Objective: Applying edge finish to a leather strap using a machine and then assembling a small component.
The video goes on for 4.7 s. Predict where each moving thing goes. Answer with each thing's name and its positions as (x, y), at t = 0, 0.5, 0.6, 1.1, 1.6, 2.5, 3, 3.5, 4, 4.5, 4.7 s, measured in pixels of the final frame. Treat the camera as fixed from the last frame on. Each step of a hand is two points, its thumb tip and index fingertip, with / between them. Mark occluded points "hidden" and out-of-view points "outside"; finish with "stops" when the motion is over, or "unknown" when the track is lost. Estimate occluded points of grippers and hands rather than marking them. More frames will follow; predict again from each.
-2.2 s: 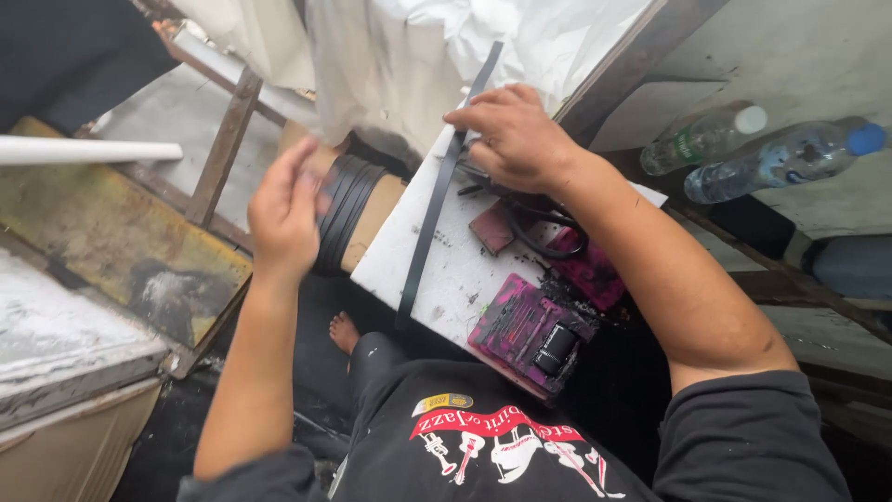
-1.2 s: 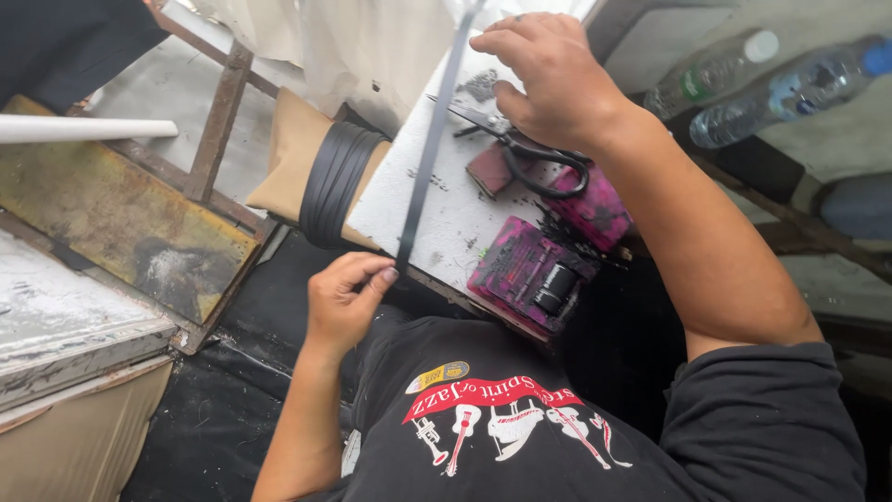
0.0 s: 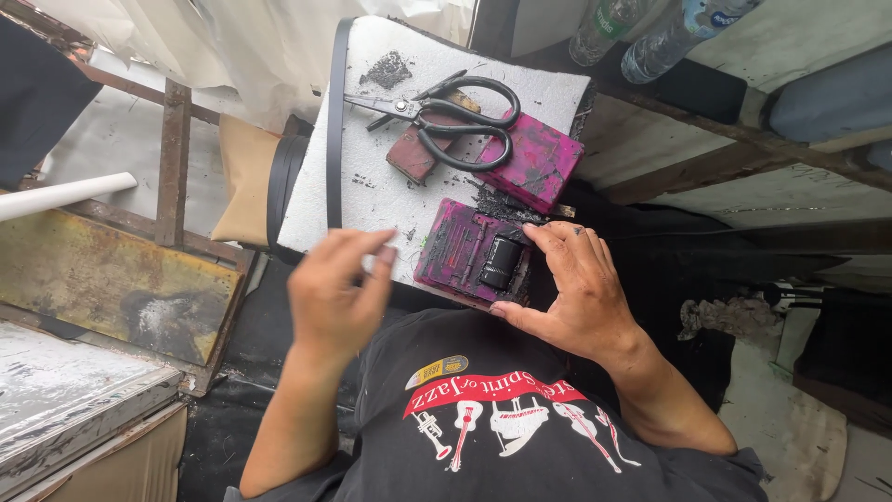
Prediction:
paint-stained purple forked cover plate: (467, 251) (467, 251) (467, 251) (463, 250) (465, 250) (469, 253) (472, 254) (471, 262) (474, 273) (435, 303) (433, 315)
left hand: (390, 247)/(392, 229) (431, 264)/(437, 242) (432, 266)/(436, 241) (419, 254)/(433, 237) (422, 260)/(434, 240) (448, 291)/(421, 220) (449, 291)/(419, 223) (452, 294)/(438, 257) (437, 285)/(436, 278) (431, 314)/(429, 311) (427, 323)/(426, 318)
right hand: (498, 308)/(527, 229) (495, 308)/(520, 229) (493, 309)/(518, 229) (488, 306)/(483, 225) (489, 307)/(479, 235) (492, 306)/(515, 220) (494, 298)/(517, 239) (495, 304)/(525, 269) (523, 328)/(595, 241) (505, 312)/(550, 245) (505, 312)/(546, 246)

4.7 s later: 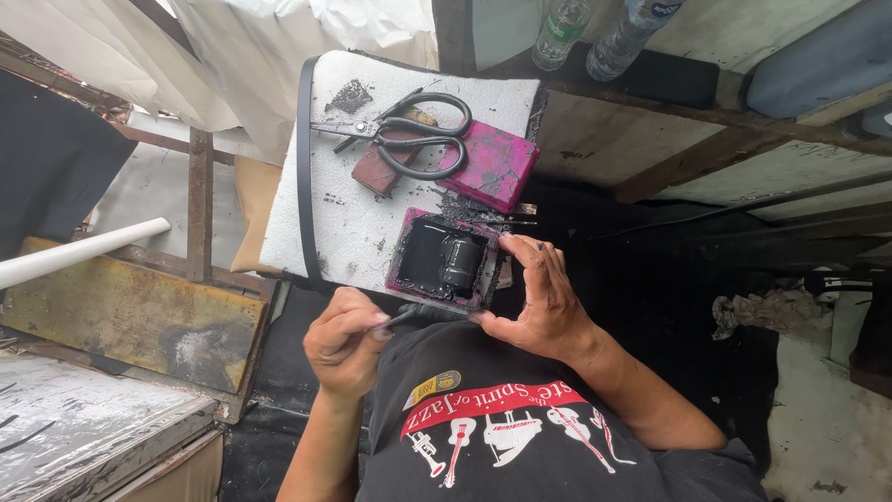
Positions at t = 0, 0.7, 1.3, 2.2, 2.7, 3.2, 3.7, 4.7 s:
paint-stained purple forked cover plate: (401, 318) (371, 269) (392, 267) (381, 256) (378, 255) (332, 257) (270, 262) (263, 326)
left hand: (387, 324)/(386, 319) (334, 290)/(328, 283) (343, 276)/(342, 272) (392, 277)/(301, 228) (398, 261)/(322, 222) (358, 265)/(284, 223) (289, 266)/(243, 241) (276, 336)/(251, 300)
right hand: (476, 311)/(503, 242) (482, 280)/(483, 247) (464, 262)/(463, 242) (436, 295)/(431, 307) (454, 317)/(445, 326) (462, 329)/(453, 311) (486, 184)/(481, 165) (372, 245)/(382, 242)

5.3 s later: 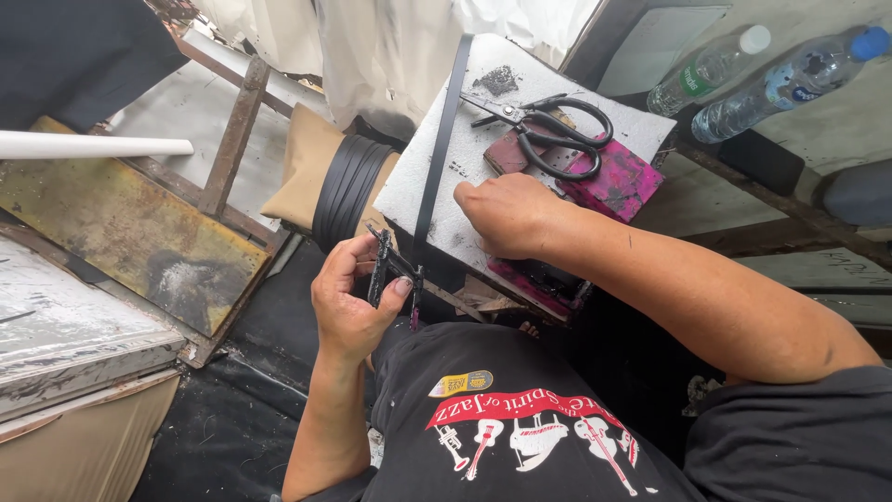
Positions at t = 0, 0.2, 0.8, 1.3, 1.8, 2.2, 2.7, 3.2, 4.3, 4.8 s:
paint-stained purple forked cover plate: (392, 266) (397, 267) (422, 274) (472, 257) (486, 258) (541, 264) (528, 281) (519, 293) (509, 282) (491, 275)
thin paint-coated stick: hidden hidden hidden hidden (628, 264) (587, 269) (585, 309) (573, 304) (577, 264) (576, 283)
left hand: (407, 279)/(378, 236) (410, 278)/(381, 238) (432, 290)/(403, 240) (488, 274)/(460, 219) (507, 278)/(472, 226) (519, 266)/(506, 256) (497, 267)/(502, 271) (485, 273)/(496, 279) (476, 271)/(482, 277) (466, 275)/(463, 276)
right hand: (486, 232)/(481, 212) (479, 219)/(475, 197) (617, 143)/(611, 135) (635, 249)/(640, 260) (655, 275)/(656, 273) (625, 292)/(619, 282) (631, 338)/(624, 336) (615, 329)/(603, 330) (612, 291)/(605, 292) (610, 311)/(607, 310)

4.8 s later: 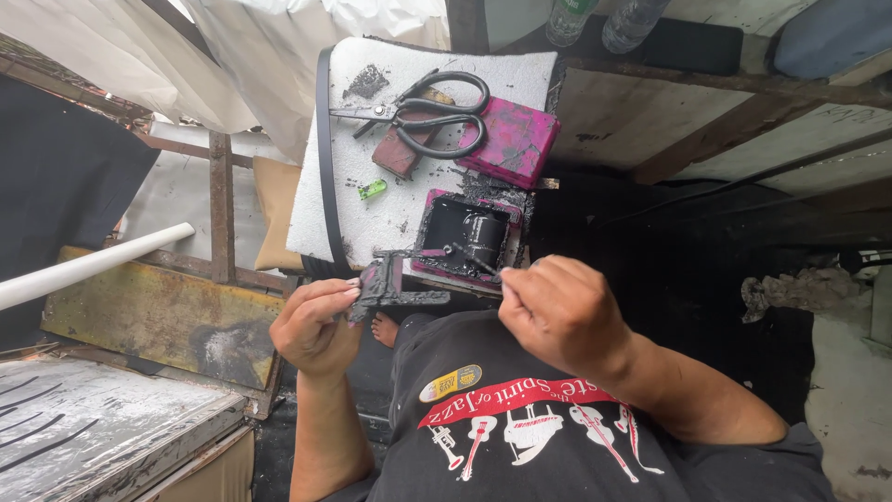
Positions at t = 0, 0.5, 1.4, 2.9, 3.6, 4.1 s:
paint-stained purple forked cover plate: (390, 282) (391, 277) (414, 295) stops
thin paint-coated stick: (475, 261) (478, 282) (459, 273) (453, 277) (457, 270) (462, 250)
left hand: (363, 291)/(361, 293) (366, 283)/(359, 284) (379, 284)/(386, 292) (374, 286)/(384, 295) (386, 295)/(388, 301) (380, 298)/(382, 302)
right hand: (504, 281)/(503, 281) (503, 302)/(502, 308) (496, 284)/(485, 288) (493, 280)/(483, 290) (491, 274)/(485, 284) (493, 261)/(491, 270)

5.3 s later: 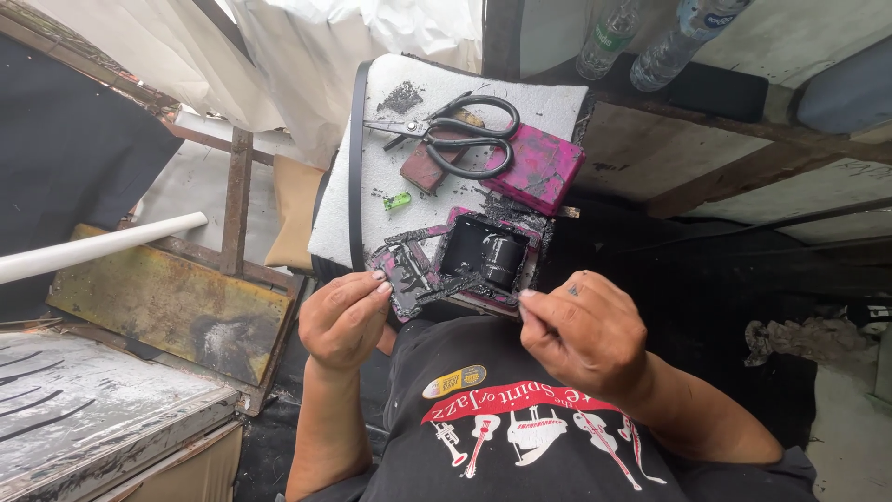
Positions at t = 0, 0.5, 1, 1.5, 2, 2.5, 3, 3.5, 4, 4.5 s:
paint-stained purple forked cover plate: (413, 272) (412, 271) (400, 276) (390, 276) (394, 278) (410, 295) (406, 293) (424, 297) (408, 292) (389, 279)
thin paint-coated stick: (496, 290) (480, 291) (488, 276) (482, 295) (485, 308) (472, 291) (448, 293) (454, 283) (478, 269) (471, 290)
left hand: (386, 281)/(395, 290) (384, 284)/(399, 292) (373, 291)/(387, 299) (363, 289)/(374, 295) (369, 289)/(377, 297) (381, 301)/(394, 306) (379, 302)/(392, 304) (406, 342)/(407, 304) (391, 314)/(391, 309) (357, 282)/(372, 291)
right hand: (526, 303)/(522, 301) (507, 308)/(505, 312) (513, 298)/(513, 301) (497, 321)/(503, 327) (518, 319)/(522, 329) (518, 289)/(508, 292) (493, 292)/(481, 296) (488, 292)/(481, 294) (503, 284)/(504, 287) (483, 313)/(487, 314)

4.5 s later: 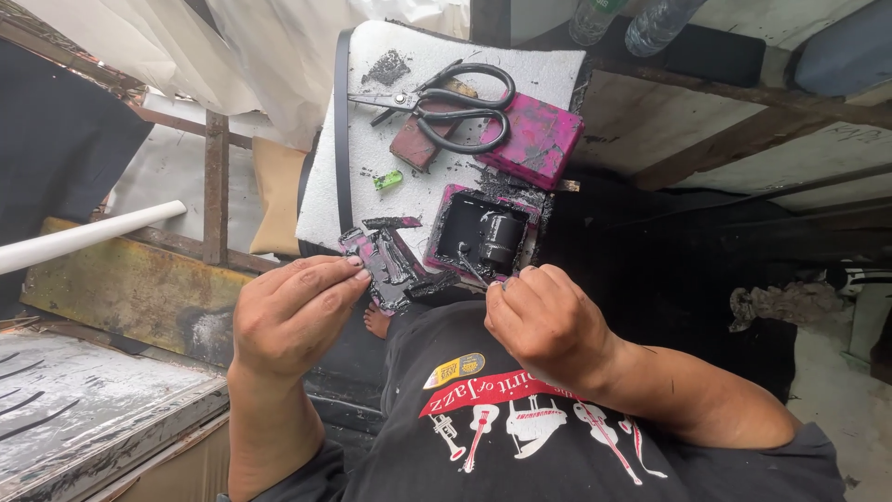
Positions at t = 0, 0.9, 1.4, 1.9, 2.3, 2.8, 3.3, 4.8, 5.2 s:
paint-stained purple forked cover plate: (389, 264) (406, 271) (418, 282) (422, 283) (423, 280) (400, 267) (403, 269) (412, 277) (389, 272)
thin paint-coated stick: (474, 272) (487, 287) (466, 283) (455, 269) (446, 260) (481, 260) (492, 271) (474, 241) (484, 273)
left hand: (355, 269)/(371, 278) (373, 275)/(386, 285) (396, 288)/(400, 292) (414, 328)/(404, 296) (405, 294)/(405, 292) (373, 276)/(381, 286) (378, 282)/(387, 285) (394, 305)/(394, 296) (359, 282)/(368, 295)
right hand: (488, 295)/(491, 296) (536, 294)/(528, 292) (509, 292)/(500, 298) (487, 286)/(484, 286) (476, 286)/(474, 283) (508, 277)/(508, 277) (531, 285)/(524, 289) (500, 266)/(497, 260) (514, 280)/(516, 290)

